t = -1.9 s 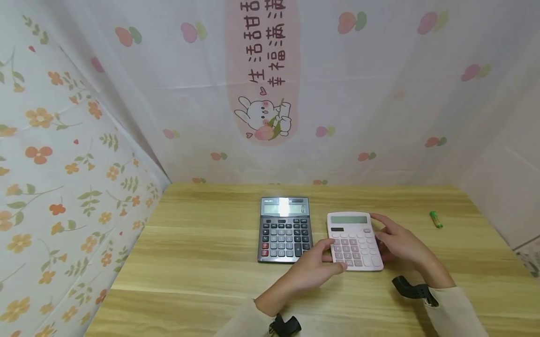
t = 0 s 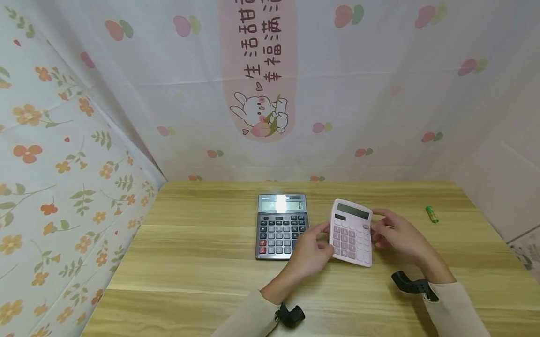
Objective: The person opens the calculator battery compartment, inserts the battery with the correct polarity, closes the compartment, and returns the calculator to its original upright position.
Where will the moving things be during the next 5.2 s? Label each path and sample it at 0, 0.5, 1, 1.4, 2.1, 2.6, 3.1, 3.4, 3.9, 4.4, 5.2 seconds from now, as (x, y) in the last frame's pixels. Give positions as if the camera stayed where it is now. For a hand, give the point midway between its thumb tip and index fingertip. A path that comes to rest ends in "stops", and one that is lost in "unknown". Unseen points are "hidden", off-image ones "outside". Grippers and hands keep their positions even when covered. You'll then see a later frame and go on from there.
pale pink calculator: (351, 233) (354, 227) (357, 227) (358, 230) (358, 232) (358, 234) (358, 234) (362, 234) (366, 235) (364, 238) (358, 238)
left hand: (335, 237) (339, 232) (345, 233) (351, 237) (345, 238) (352, 253) (352, 255) (351, 253) (349, 249) (342, 246) (337, 242)
right hand: (375, 219) (376, 210) (377, 206) (379, 206) (382, 208) (380, 209) (382, 208) (384, 207) (386, 212) (386, 219) (379, 226)

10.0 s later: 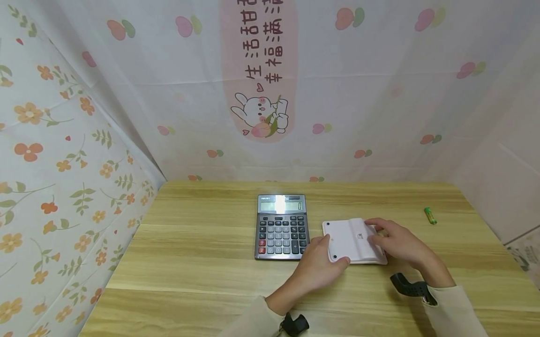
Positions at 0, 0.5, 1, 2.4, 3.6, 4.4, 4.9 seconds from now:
left hand: (342, 247) (342, 246) (344, 247) (348, 252) (349, 260) stops

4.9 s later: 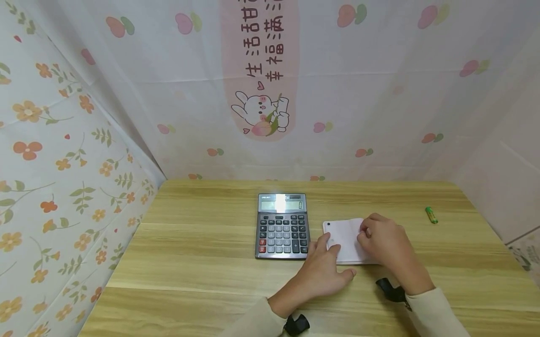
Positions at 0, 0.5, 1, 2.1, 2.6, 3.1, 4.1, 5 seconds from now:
pale pink battery cover: hidden (367, 237) (367, 238) (377, 237) (389, 236) (399, 237) stops
right hand: (366, 235) (369, 240) (370, 240) (380, 240) (391, 239) (401, 242) stops

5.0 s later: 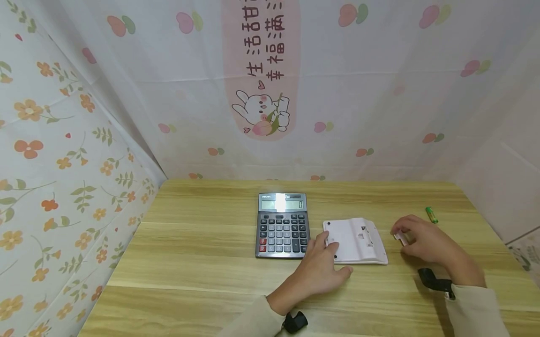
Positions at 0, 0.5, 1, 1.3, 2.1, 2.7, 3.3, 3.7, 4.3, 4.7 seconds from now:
green battery: (432, 215) (432, 215) (432, 215) (432, 215) (432, 215) (430, 211) (430, 216) (428, 219) (416, 219) (409, 218)
right hand: (401, 244) (413, 227) (439, 221) (449, 220) (440, 209) (436, 212) (434, 219) (432, 220) (418, 219) (413, 219)

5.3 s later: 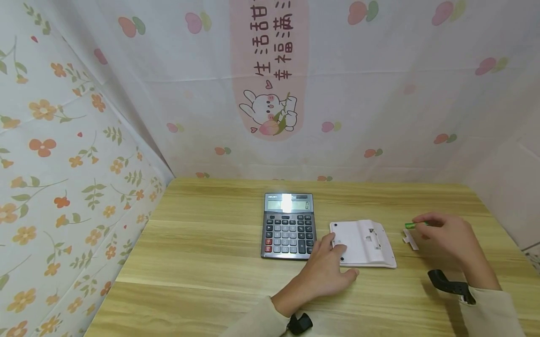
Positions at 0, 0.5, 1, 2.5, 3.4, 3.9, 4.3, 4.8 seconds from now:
green battery: (413, 226) (409, 221) (400, 228) (389, 226) (378, 233) (376, 237) stops
right hand: (419, 224) (418, 221) (405, 225) (388, 219) (377, 228) (373, 233) stops

